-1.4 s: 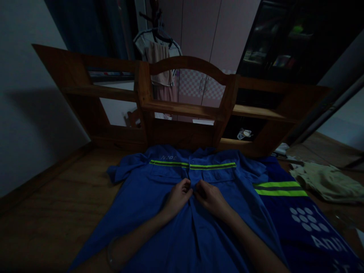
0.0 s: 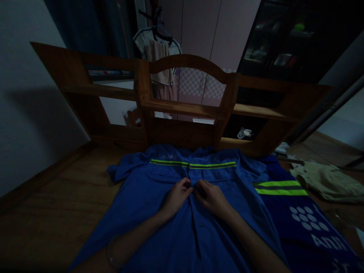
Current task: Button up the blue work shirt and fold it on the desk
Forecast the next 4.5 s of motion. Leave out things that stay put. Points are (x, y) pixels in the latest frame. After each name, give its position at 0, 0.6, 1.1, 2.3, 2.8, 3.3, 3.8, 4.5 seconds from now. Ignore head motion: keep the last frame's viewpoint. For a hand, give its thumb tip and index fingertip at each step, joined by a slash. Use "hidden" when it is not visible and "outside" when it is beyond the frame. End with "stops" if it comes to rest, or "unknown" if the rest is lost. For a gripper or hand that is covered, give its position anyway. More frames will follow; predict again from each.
blue work shirt with reflective stripe: (191, 209) (191, 209) (191, 211) (189, 212) (190, 222) (189, 237) (194, 243) (193, 242)
left hand: (193, 189)/(193, 187) (194, 188)/(193, 187) (196, 189)/(195, 189) (193, 189)/(193, 190) (194, 193)/(192, 196) (192, 242)/(196, 234) (194, 233)/(198, 230) (195, 239)/(198, 234)
right hand: (198, 192)/(198, 192) (198, 192)/(198, 192) (199, 191)/(199, 191) (198, 191)/(200, 193) (200, 201)/(199, 201) (213, 250)/(203, 248) (215, 254)/(205, 238) (203, 242)/(203, 241)

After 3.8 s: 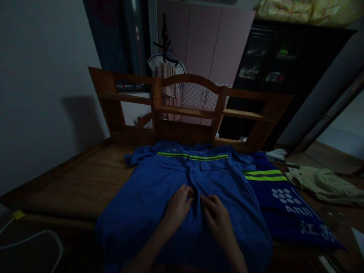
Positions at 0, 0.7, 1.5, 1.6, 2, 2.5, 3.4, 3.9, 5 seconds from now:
right hand: (206, 205)/(199, 196) (197, 197)/(197, 198) (198, 195)/(198, 198) (198, 195)/(198, 198) (200, 194)/(198, 200) (199, 195)/(198, 201) (197, 196)/(198, 200) stops

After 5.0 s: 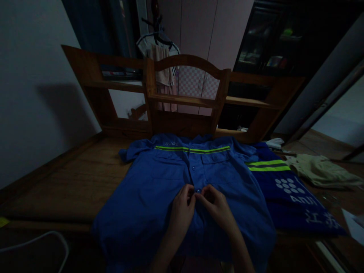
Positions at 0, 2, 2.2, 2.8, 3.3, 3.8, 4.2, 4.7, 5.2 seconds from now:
blue work shirt with reflective stripe: (191, 196) (194, 194) (193, 181) (193, 179) (194, 174) (195, 175) (195, 175) stops
left hand: (195, 194)/(197, 192) (130, 144)/(129, 146) (142, 141)/(139, 139) (200, 162)/(199, 162) (201, 169)/(200, 167) (202, 161)/(200, 161) (204, 162)/(202, 161) (196, 171)/(196, 168) (197, 164)/(199, 164)
right hand: (200, 194)/(202, 197) (255, 153)/(258, 153) (242, 148)/(245, 148) (207, 171)/(201, 172) (209, 172)/(206, 175) (208, 165)/(201, 165) (208, 162)/(202, 161) (216, 155)/(210, 155) (205, 165)/(202, 165)

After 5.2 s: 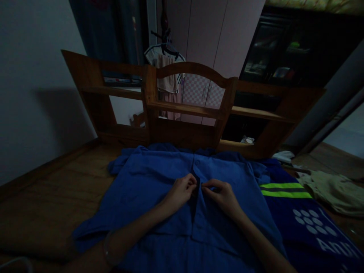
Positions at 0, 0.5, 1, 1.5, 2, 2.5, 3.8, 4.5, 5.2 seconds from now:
left hand: (195, 185)/(198, 185) (198, 186)/(202, 186) (198, 187)/(202, 187) (198, 186)/(201, 187) (202, 186)/(201, 184) (201, 186)/(199, 183) (200, 184)/(197, 180) (201, 187)/(199, 182) (200, 188)/(201, 183)

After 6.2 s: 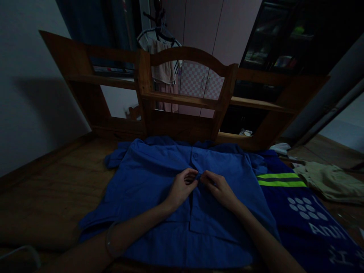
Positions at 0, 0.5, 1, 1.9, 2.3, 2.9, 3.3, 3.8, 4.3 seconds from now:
right hand: (204, 179)/(205, 185) (205, 177)/(204, 185) (205, 177)/(204, 180) stops

